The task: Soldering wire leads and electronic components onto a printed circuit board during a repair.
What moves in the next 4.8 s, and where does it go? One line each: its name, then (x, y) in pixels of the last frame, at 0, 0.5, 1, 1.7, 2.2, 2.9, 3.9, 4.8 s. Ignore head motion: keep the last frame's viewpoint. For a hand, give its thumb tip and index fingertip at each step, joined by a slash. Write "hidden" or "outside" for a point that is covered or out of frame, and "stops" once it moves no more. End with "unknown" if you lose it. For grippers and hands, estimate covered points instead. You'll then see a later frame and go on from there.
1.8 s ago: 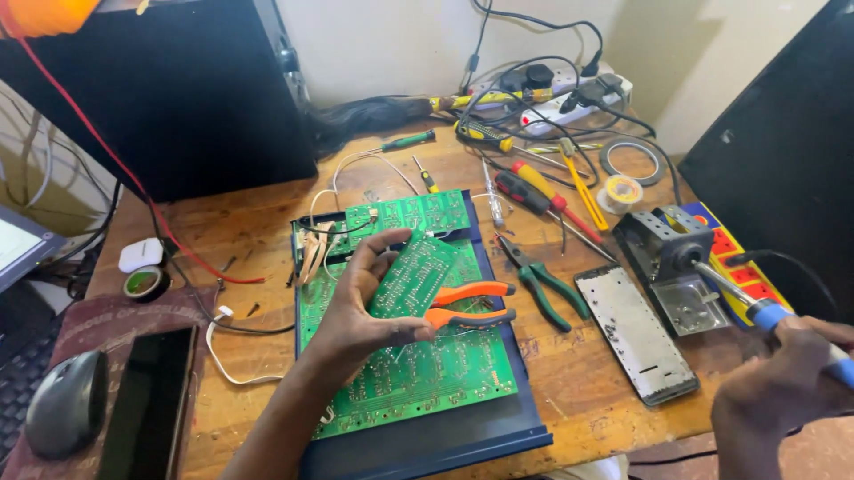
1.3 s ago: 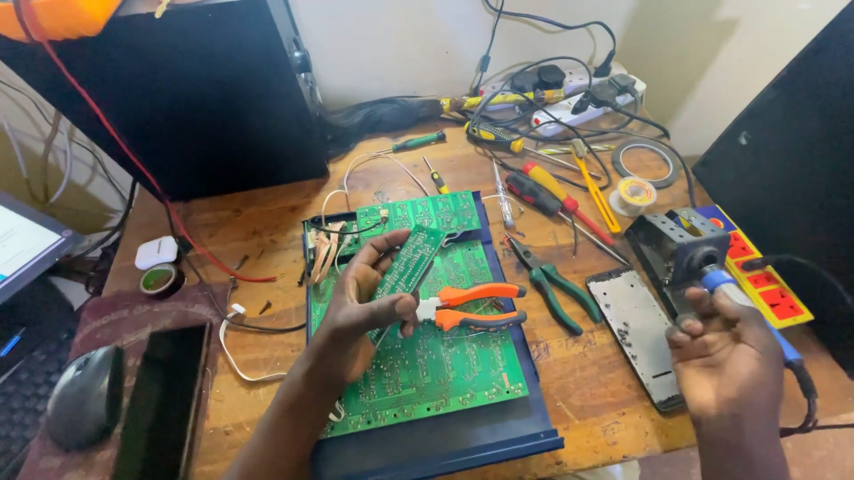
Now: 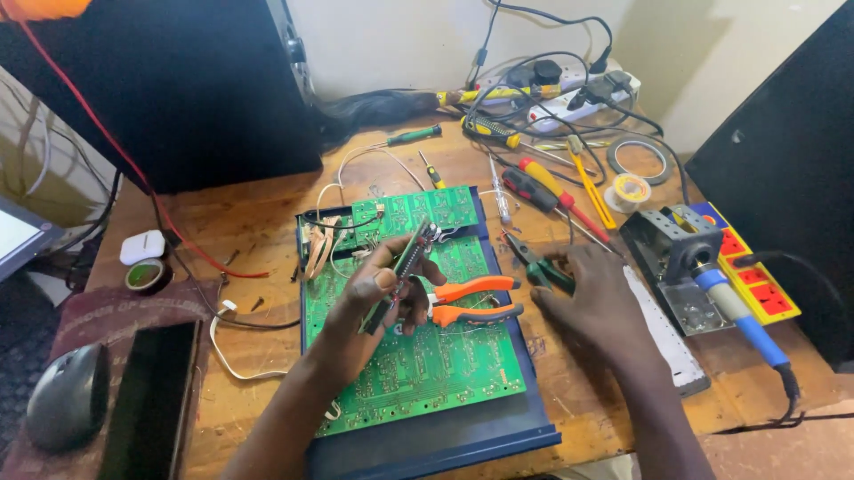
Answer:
small green circuit board: (402, 273) (409, 280) (408, 282) (392, 279) (393, 280) (417, 294) (427, 322) (410, 310)
green-handled needle-nose pliers: (539, 268) (546, 242) hidden hidden (555, 271) stops
left hand: (386, 279)/(424, 242) (397, 288)/(427, 243) (396, 293)/(427, 243) (357, 270)/(432, 241) (361, 275)/(432, 243) (410, 334)/(428, 227) (422, 290)/(437, 265) (408, 283)/(408, 249)
right hand: (540, 289)/(552, 261) (532, 269)/(538, 269) (516, 262)/(534, 258) (459, 227)/(443, 216) (451, 237)/(462, 216) (449, 241)/(446, 229) (444, 270)/(468, 220) (454, 251)/(446, 220)

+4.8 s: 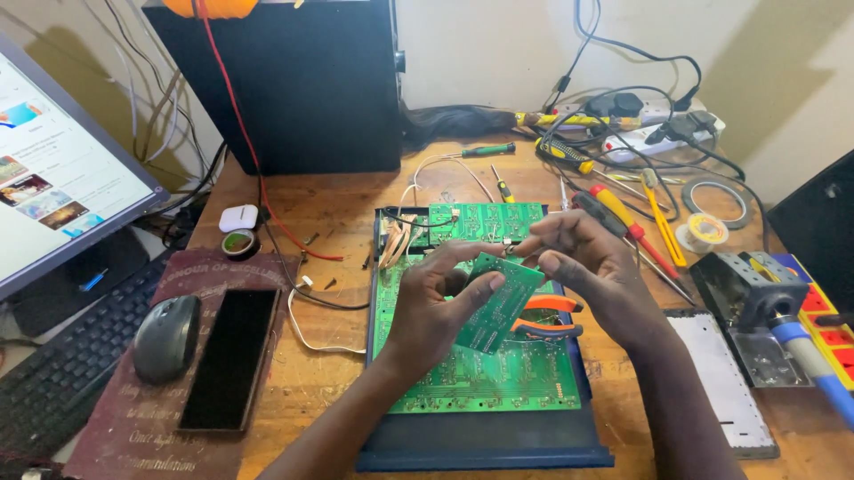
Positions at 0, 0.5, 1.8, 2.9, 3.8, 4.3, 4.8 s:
small green circuit board: (496, 304) (490, 300) (496, 302) (514, 319) (532, 348) (528, 351) (501, 311)
blue soldering iron: (807, 357) (807, 357) (847, 366) (770, 333) (596, 262) (597, 263) (671, 308)
left hand: (498, 279)/(502, 249) (496, 273)/(496, 248) (501, 276)/(501, 251) (518, 300)/(521, 276) (540, 343)/(547, 303) (539, 340)/(545, 301) (505, 287)/(506, 261)
right hand: (543, 257)/(534, 229) (631, 279)/(624, 255) outside (740, 326)/(750, 314) (552, 297)/(573, 259) (555, 298)/(577, 257) (687, 321)/(655, 305)

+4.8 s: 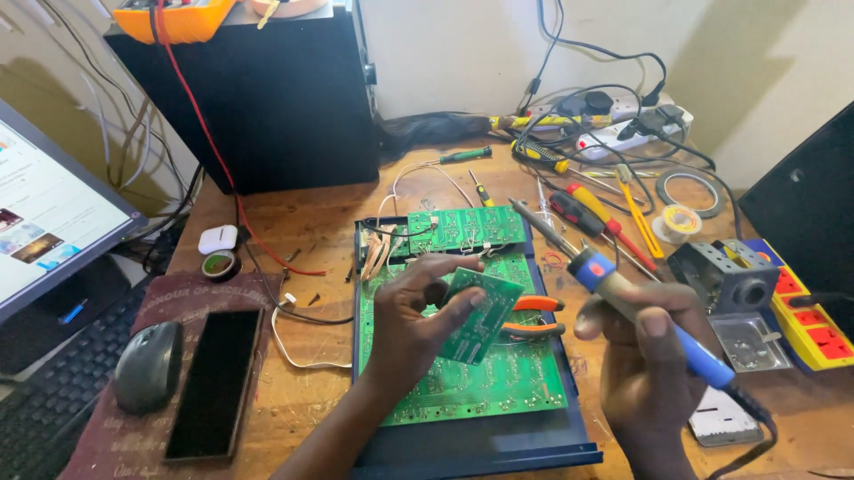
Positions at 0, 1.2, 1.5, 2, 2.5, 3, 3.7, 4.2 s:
small green circuit board: (478, 316) (462, 309) stops
blue soldering iron: (634, 304) (612, 319) (616, 317) (617, 322) (618, 321) (613, 333) (622, 333) (622, 332)
left hand: (481, 293)/(480, 267) (469, 284)/(462, 248) (469, 285)/(465, 251) (470, 285)/(467, 251) (469, 287)/(467, 254) (470, 286)/(468, 254) (465, 290)/(466, 258) (466, 289)/(466, 262)
right hand: (654, 315)/(625, 300) (632, 328)/(603, 328) (638, 321)/(608, 325) (633, 328)/(605, 330) (637, 328)/(608, 331) (620, 339)/(598, 339) (636, 334)/(609, 345) (637, 342)/(609, 343)

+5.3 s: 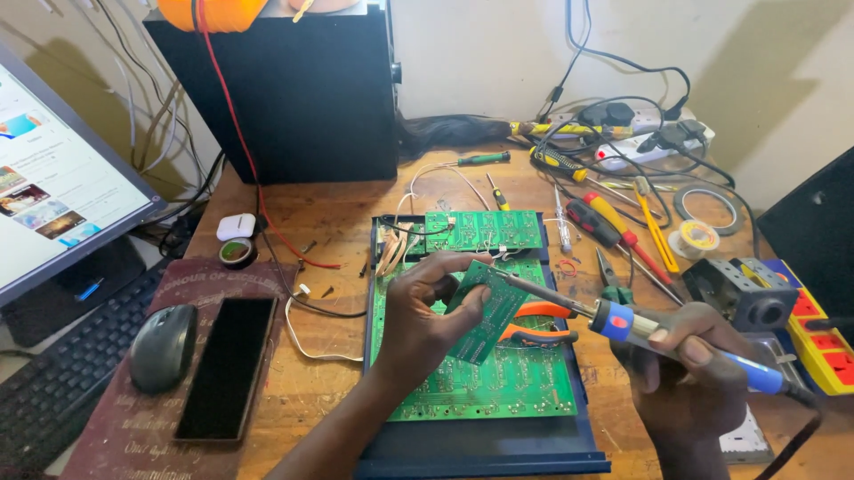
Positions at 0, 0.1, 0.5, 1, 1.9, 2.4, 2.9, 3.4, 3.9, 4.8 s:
small green circuit board: (487, 313) (488, 313) (490, 316) (491, 316) (498, 318) (504, 319) (500, 316) (499, 315) (503, 292) (504, 307)
blue soldering iron: (660, 337) (669, 339) (672, 314) (627, 294) (829, 381) outside (807, 363) stops
green-handled needle-nose pliers: (615, 292) (615, 292) (615, 292) (615, 292) (615, 292) (615, 292) (615, 292) (623, 294) (604, 262) (554, 275)
left hand: (488, 290)/(491, 265) (488, 290)/(491, 264) (486, 293)/(493, 267) (488, 297)/(493, 267) (495, 296)/(501, 267) (502, 299)/(508, 270) (499, 295)/(506, 269) (500, 297)/(503, 265) (494, 292)/(498, 240) (499, 294)/(509, 264)
right hand: (669, 349)/(673, 347) (703, 345)/(666, 351) (682, 317)/(661, 313) (623, 289)/(606, 283) (847, 394)/(820, 377) outside/(852, 388) (736, 355)/(705, 340) (598, 307)/(635, 294) (574, 276)/(547, 255) (554, 283)/(552, 224)

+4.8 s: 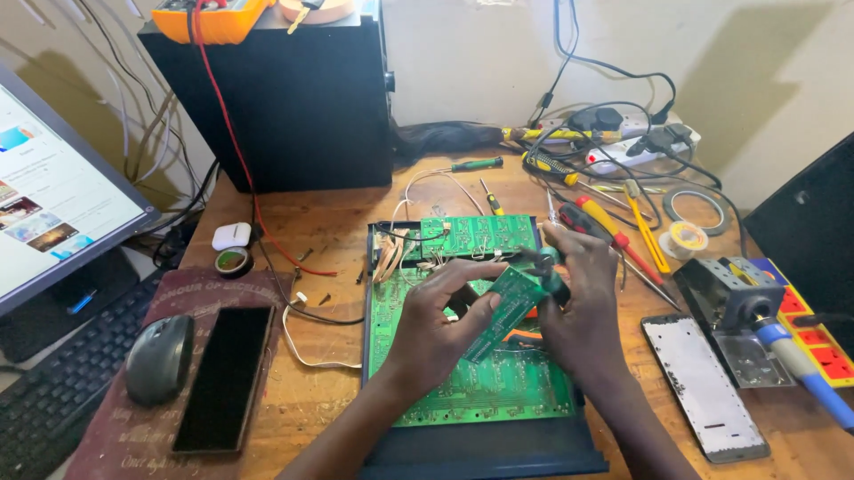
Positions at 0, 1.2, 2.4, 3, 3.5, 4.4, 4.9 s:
small green circuit board: (503, 311) (478, 312) (474, 315) (475, 314) (474, 309) (494, 302) (498, 304)
green-handled needle-nose pliers: (552, 277) (554, 342) (534, 319) (534, 324) (588, 288) (629, 347) (629, 347)
left hand: (498, 298)/(507, 268) (490, 310)/(478, 283) (497, 317)/(469, 293) (497, 321)/(473, 296) (492, 308)/(486, 273) (505, 297)/(492, 285) (512, 303)/(516, 293)
right hand: (551, 286)/(548, 229) (548, 367)/(516, 354) (519, 339)/(501, 335) (501, 348)/(509, 327) (573, 303)/(573, 263) (561, 298)/(568, 297) (521, 301)/(529, 316)

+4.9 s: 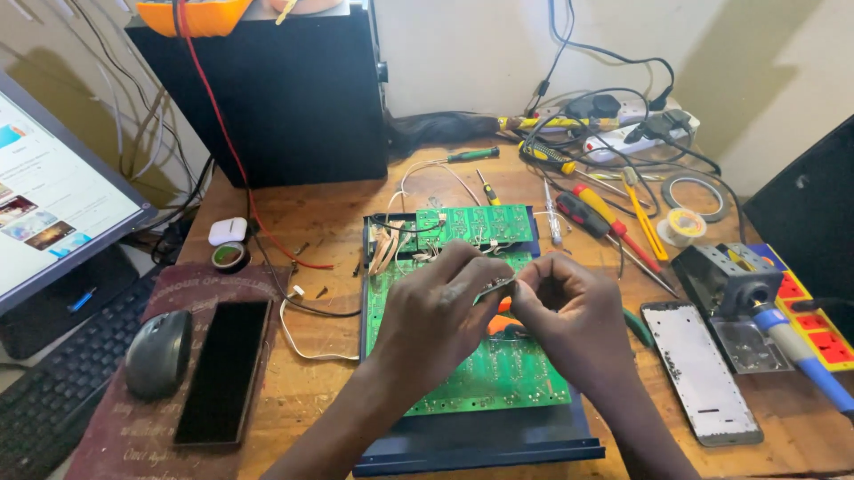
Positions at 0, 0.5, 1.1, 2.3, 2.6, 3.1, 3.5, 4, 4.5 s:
small green circuit board: (491, 292) (425, 274) (448, 294) (448, 358) (442, 356) (436, 356) (431, 359) (434, 363) (439, 372)
small metal electronic component: hidden hidden hidden (529, 306) (499, 309) (499, 298) (499, 300) (517, 275) (517, 268)
left hand: (504, 291)/(507, 280) (424, 232)/(430, 227) (451, 254)/(454, 237) (489, 290)/(504, 282) (478, 283)/(485, 285) (473, 281)/(481, 291) (475, 286)/(476, 314) (478, 286)/(492, 292) (491, 303)/(498, 295)
right hand: (515, 289)/(523, 304) (600, 279)/(587, 270) (553, 321)/(537, 317) (531, 289)/(517, 292) (514, 294)/(499, 289) (493, 317)/(496, 283) (502, 307)/(488, 293) (533, 279)/(513, 268) (522, 276)/(522, 272)

